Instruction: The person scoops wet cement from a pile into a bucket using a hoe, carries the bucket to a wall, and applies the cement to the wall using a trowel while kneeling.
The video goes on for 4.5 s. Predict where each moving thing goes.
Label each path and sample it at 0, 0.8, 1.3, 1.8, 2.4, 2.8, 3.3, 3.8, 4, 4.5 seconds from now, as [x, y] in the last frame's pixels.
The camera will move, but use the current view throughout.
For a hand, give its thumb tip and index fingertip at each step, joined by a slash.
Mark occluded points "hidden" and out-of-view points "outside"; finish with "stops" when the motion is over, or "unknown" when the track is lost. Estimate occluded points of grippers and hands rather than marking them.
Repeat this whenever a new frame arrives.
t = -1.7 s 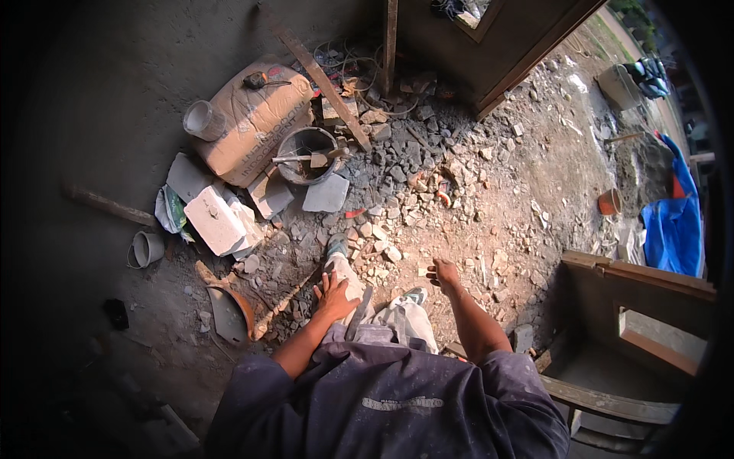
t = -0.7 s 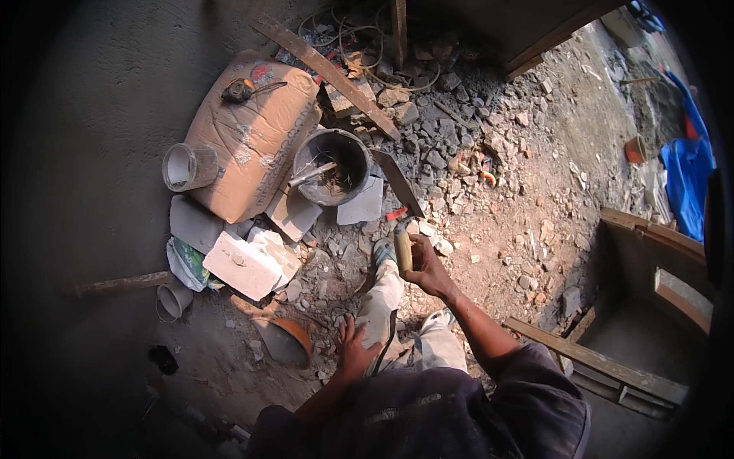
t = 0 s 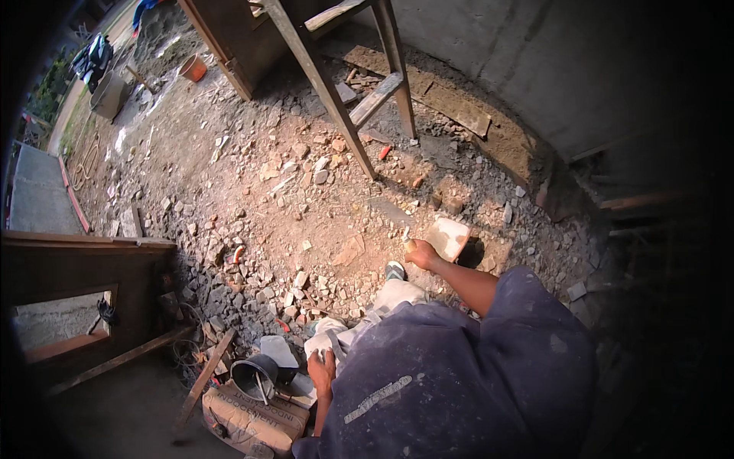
square-bladed trowel with wooden handle: [396, 219] [490, 281] [463, 255] [435, 252] [416, 268] [397, 261] [427, 238] [442, 234] [463, 237] [442, 313]
cement-crusted bucket: [448, 239] [448, 239] [448, 239] [410, 230] [411, 234] [413, 232] [425, 225] [434, 225] [424, 228] [419, 231]
left hand: [329, 352]/[317, 352] [330, 253]/[322, 262] [330, 269]/[322, 278] [359, 249]/[351, 252] [370, 256]/[362, 264] [365, 259]/[356, 267] [383, 264]/[378, 242] [404, 263]/[397, 246] [412, 267]/[406, 247] [424, 274]/[418, 265]
right hand: [406, 257]/[408, 246] [478, 285]/[474, 287] [453, 252]/[451, 253] [425, 262]/[427, 266] [417, 275]/[414, 279] [409, 269]/[405, 272] [436, 248]/[430, 249] [446, 251]/[440, 253] [456, 256]/[453, 259] [434, 321]/[432, 323]

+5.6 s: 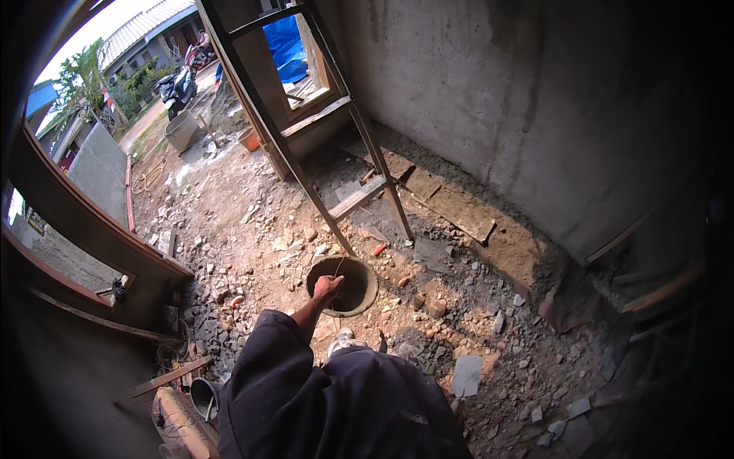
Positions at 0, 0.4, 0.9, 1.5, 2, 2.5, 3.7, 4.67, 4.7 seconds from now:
square-bladed trowel with wooden handle: [466, 380] [488, 386] [541, 377] [557, 341] [575, 337] [579, 321] [516, 241] [580, 313] [581, 316]
cement-crusted bucket: [343, 286] [352, 321] [404, 332] [462, 316] [463, 360] [484, 351] [484, 307] [490, 297] [490, 296]
left hand: [343, 277]/[338, 287] [341, 294]/[341, 301] [392, 315]/[392, 317] [445, 311]/[442, 319] [447, 338]/[443, 346] [470, 353]/[471, 358] [471, 317]/[470, 319] [484, 297]/[478, 300] [485, 296]/[479, 299]
right hand: [449, 388]/[457, 388] [492, 389]/[497, 387] [526, 400]/[530, 401] [560, 371]/[563, 365] [576, 366]/[578, 364] [581, 348]/[581, 345] [523, 255]/[525, 250] [573, 317]/[572, 323] [574, 321]/[573, 328]

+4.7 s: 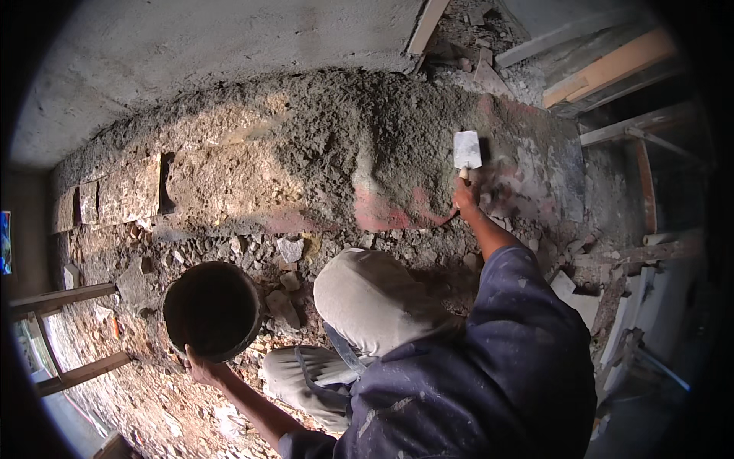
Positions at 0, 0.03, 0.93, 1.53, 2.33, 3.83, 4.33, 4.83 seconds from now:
square-bladed trowel with wooden handle: [467, 155] [472, 157] [392, 147] [446, 138] [442, 122] [470, 139] [469, 126] [442, 135]
cement-crusted bucket: [213, 311] [212, 310] [216, 264] [216, 263] [212, 269] [210, 270] [208, 284] [212, 268]
left hand: [186, 346]/[192, 346] [184, 344]/[189, 344] [180, 294]/[189, 295] [176, 290]/[187, 296] [172, 297]/[173, 299] [170, 299]/[174, 300] [179, 316]/[166, 312] [183, 298]/[170, 293]
right hand: [453, 172]/[459, 179] [462, 176]/[469, 184] [384, 178]/[385, 184] [434, 158]/[432, 170] [434, 149]/[442, 155] [460, 149]/[457, 160] [455, 139]/[459, 147] [431, 148]/[434, 154]

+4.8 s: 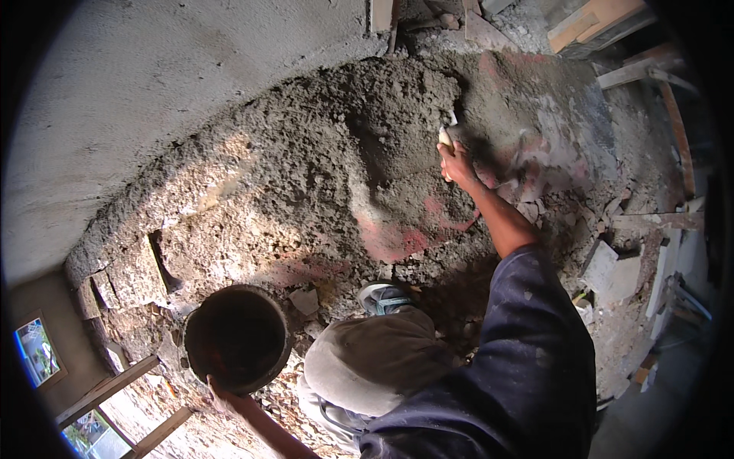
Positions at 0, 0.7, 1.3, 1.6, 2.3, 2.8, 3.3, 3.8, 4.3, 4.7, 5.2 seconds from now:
square-bladed trowel with wooden handle: [447, 124] [349, 149] [455, 104] [442, 113] [468, 126] [425, 128] [398, 127] [318, 142] [481, 133] [399, 158] [359, 137]
cement-crusted bucket: [237, 340] [248, 318] [250, 337] [249, 327] [248, 328] [248, 328] [248, 324] stops
left hand: [219, 378]/[207, 374] [214, 355]/[218, 355] [222, 376]/[221, 370] [220, 364]/[221, 360] [214, 364]/[219, 359] [217, 365]/[224, 359] [212, 360]/[217, 355] [207, 350]/[217, 350] [212, 357]/[220, 354] [209, 363]/[212, 355] [204, 353]/[216, 351]
right hand: [439, 145]/[443, 148] [373, 212]/[381, 205] [441, 120]/[448, 125] [437, 132]/[441, 139] [457, 153]/[461, 160] [415, 146]/[420, 147] [394, 141]/[398, 146] [348, 197]/[355, 179] [467, 154]/[471, 162] [394, 175]/[401, 174] [371, 186]/[378, 181]

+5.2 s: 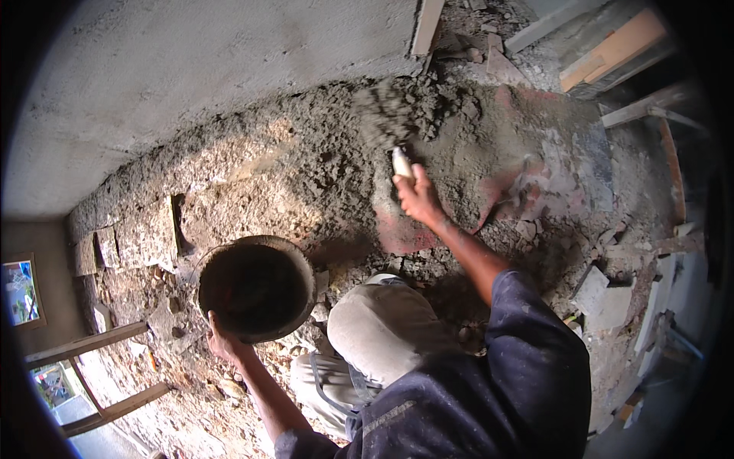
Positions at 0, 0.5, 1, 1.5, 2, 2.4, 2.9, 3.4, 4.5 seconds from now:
square-bladed trowel with wooden handle: [393, 135] [484, 121] [451, 125] [454, 137] [423, 144] [408, 144] [331, 125] [287, 199] [382, 143]
cement-crusted bucket: [255, 289] [256, 296] [253, 304] [251, 308] [256, 301] [257, 300] [257, 293] [256, 294] [259, 283]
left hand: [210, 312]/[221, 313] [214, 320]/[219, 320] [215, 336]/[207, 329] [222, 342]/[206, 334] [215, 330]/[213, 327] [212, 330]/[215, 326] [213, 318]/[222, 323] [217, 327]/[227, 326] [218, 316]/[230, 316]
right hand: [398, 178]/[403, 176] [470, 144]/[474, 151] [448, 160]/[459, 151] [455, 172]/[466, 164] [416, 158]/[420, 162] [405, 162]/[410, 165] [329, 140]/[338, 137] [333, 234]/[333, 215] [384, 179]/[389, 179]

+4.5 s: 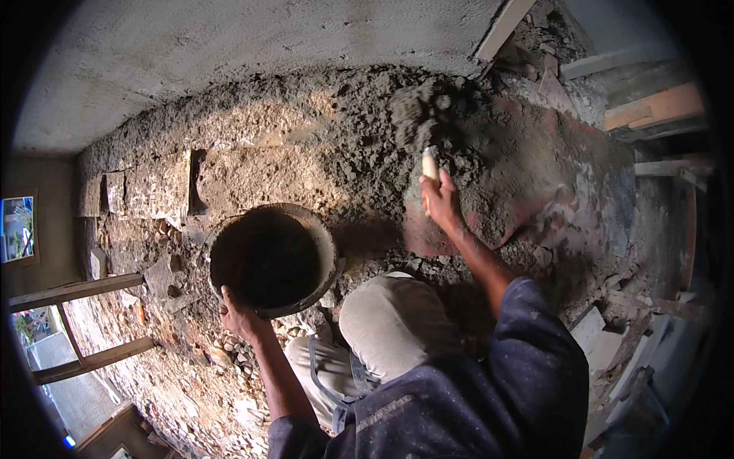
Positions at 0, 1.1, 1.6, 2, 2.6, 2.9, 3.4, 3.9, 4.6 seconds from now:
square-bladed trowel with wooden handle: [427, 140] [476, 116] [513, 182] [443, 154] [404, 203] [403, 171] [388, 133] [292, 189] [410, 147]
right hand: [422, 178]/[426, 178] [462, 135]/[467, 140] [487, 195]/[490, 198] [426, 185]/[439, 182] [414, 246]/[418, 245] [394, 196]/[399, 200] [381, 148]/[384, 152] [348, 222]/[347, 197] [389, 192]/[404, 182]

